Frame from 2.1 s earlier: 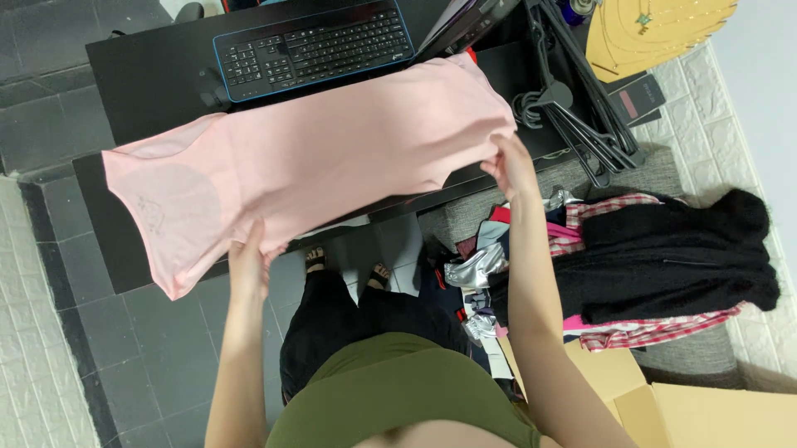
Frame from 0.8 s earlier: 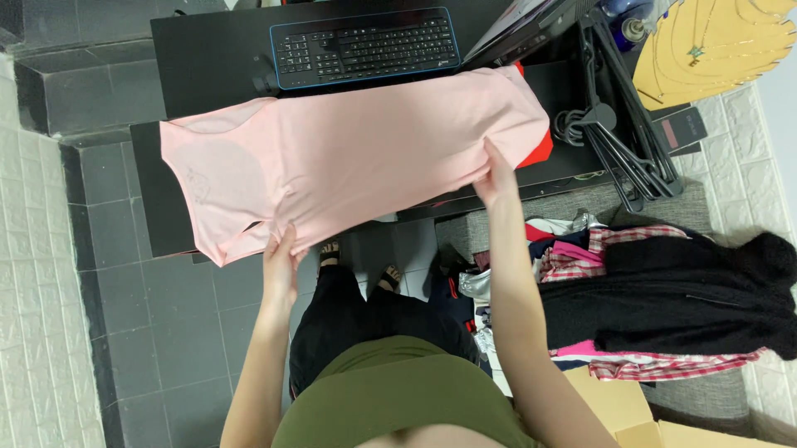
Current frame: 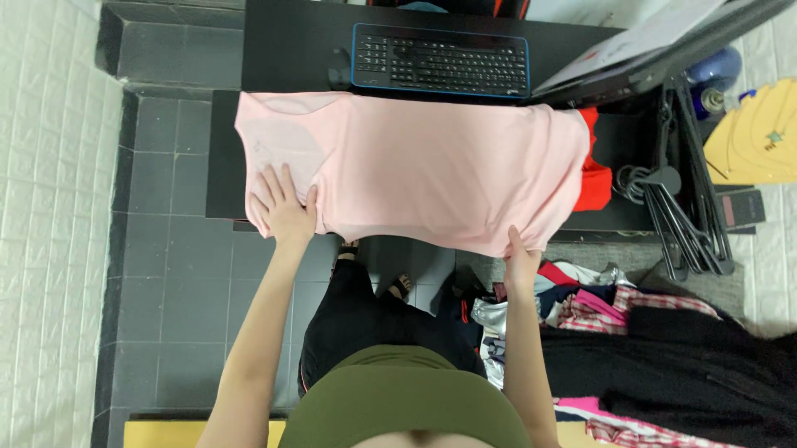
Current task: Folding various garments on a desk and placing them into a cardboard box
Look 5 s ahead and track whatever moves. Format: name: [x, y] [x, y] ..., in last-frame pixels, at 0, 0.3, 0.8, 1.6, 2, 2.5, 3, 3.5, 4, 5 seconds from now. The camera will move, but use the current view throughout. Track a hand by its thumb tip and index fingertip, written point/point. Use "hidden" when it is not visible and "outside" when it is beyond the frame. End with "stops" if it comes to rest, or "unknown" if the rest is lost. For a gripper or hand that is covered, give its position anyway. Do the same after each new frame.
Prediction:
pink sleeveless top: [411, 168] [400, 168] [389, 154] [385, 162] [387, 172] [390, 171] [384, 166] [393, 151] [392, 144] [396, 142]
left hand: [317, 186]/[285, 161] [278, 171]/[249, 145] [293, 123]/[263, 93] [336, 226]/[323, 224] [327, 246]/[324, 246] [331, 240]/[325, 235] [310, 248]/[305, 248] [304, 181]/[291, 178] [280, 204]/[263, 181] [329, 169]/[315, 131]
right hand: [512, 231]/[520, 230] [510, 228]/[522, 224] [513, 219]/[517, 231] [498, 231]/[501, 236] [507, 242]/[509, 236] [501, 230]/[510, 233] [479, 234]/[479, 232] [496, 188]/[497, 197] [519, 202]/[541, 189] [454, 174]/[466, 145]

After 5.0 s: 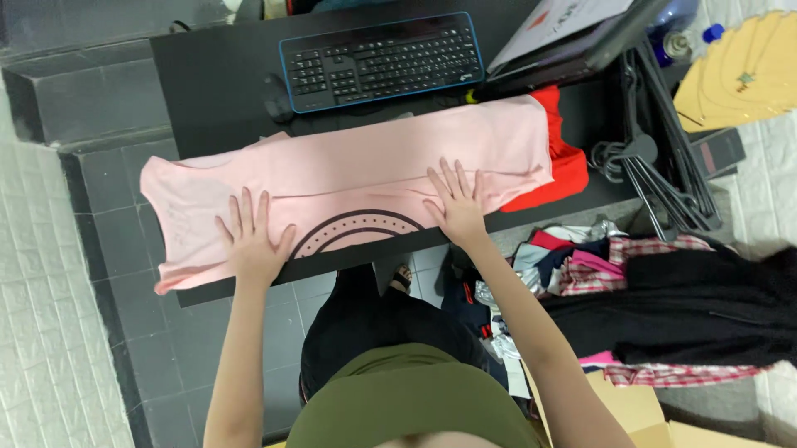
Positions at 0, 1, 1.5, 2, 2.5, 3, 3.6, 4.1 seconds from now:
pink sleeveless top: [355, 180] [345, 195] [337, 184] [337, 176] [346, 206] [354, 211] [349, 209] [338, 205]
left hand: [293, 227]/[266, 194] [291, 138]/[278, 139] [262, 130]/[264, 117] [246, 131]/[255, 126] [283, 235]/[292, 226] [199, 192]/[195, 169] [218, 241]/[205, 212] [367, 239]/[368, 210]
right hand: [424, 197]/[429, 166] [389, 135]/[391, 118] [369, 103]/[375, 105] [430, 113]/[428, 101] [473, 180]/[475, 169] [490, 177]/[492, 168] [521, 175]/[552, 163] [484, 161]/[534, 163]

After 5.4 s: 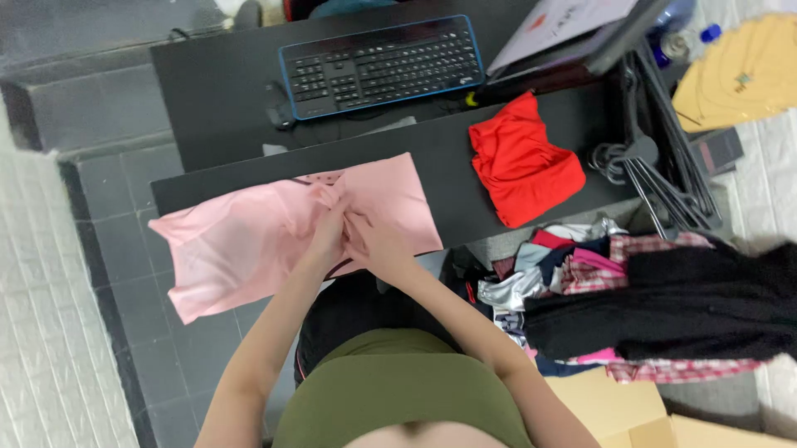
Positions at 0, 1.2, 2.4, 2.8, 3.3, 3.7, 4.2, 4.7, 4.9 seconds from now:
pink sleeveless top: [305, 230] [295, 235] [359, 220] [362, 211] [400, 189] [401, 185] [413, 178] [423, 192] [423, 192]
folded red garment: [523, 162] [523, 162] [523, 162] [523, 162] [523, 162] [512, 159] [522, 167] [414, 179] [410, 186]
left hand: [352, 193]/[351, 196] [164, 321]/[159, 319] [400, 251]/[382, 242] [397, 229]/[400, 195] [388, 234]/[371, 203] [406, 238]/[405, 208] [447, 239]/[444, 209] [419, 174]/[390, 148] [407, 189]/[383, 162]
right hand: [339, 246]/[342, 214] [191, 250]/[156, 223] [392, 181]/[379, 182] [422, 236]/[414, 222] [460, 197]/[453, 181] [533, 180]/[557, 194] [537, 180]/[537, 173] [426, 221]/[433, 209] [426, 234]/[444, 216]

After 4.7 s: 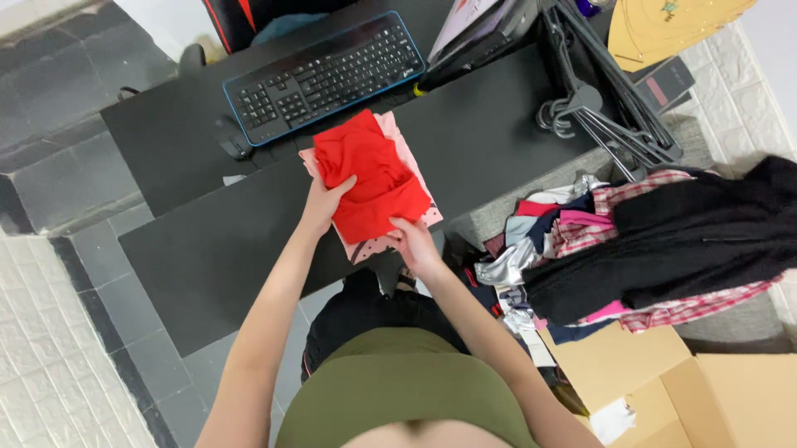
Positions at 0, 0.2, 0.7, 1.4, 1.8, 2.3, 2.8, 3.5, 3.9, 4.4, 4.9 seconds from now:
pink sleeveless top: [380, 187] [380, 187] [375, 188] [438, 277] [466, 394] outside outside outside [608, 408] [614, 398] [595, 394]
folded red garment: [369, 178] [367, 186] [363, 186] [442, 260] [486, 386] outside outside outside [613, 407] [618, 403] [598, 395]
left hand: [366, 172]/[338, 153] [360, 189]/[335, 168] [354, 215]/[319, 207] [448, 263]/[441, 234] [501, 386]/[502, 364] outside outside outside/[673, 437] [635, 428]/[645, 403] [617, 404]/[652, 410] [597, 398]/[629, 399]
right hand: [390, 216]/[397, 204] [392, 228]/[408, 208] [397, 205]/[434, 174] [464, 295]/[469, 285] [511, 435]/[504, 421] outside outside outside [619, 435]/[627, 431] [626, 439]/[651, 426] [615, 432]/[634, 418]

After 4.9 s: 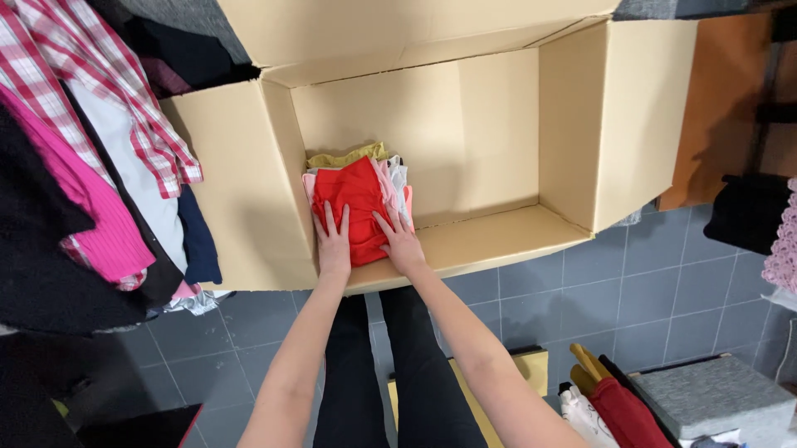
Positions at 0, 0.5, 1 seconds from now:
left hand: [330, 250]/[345, 205] [356, 308]/[351, 290] [339, 387]/[347, 362]
right hand: [381, 248]/[372, 211] [430, 291]/[426, 279] [474, 431]/[475, 435]

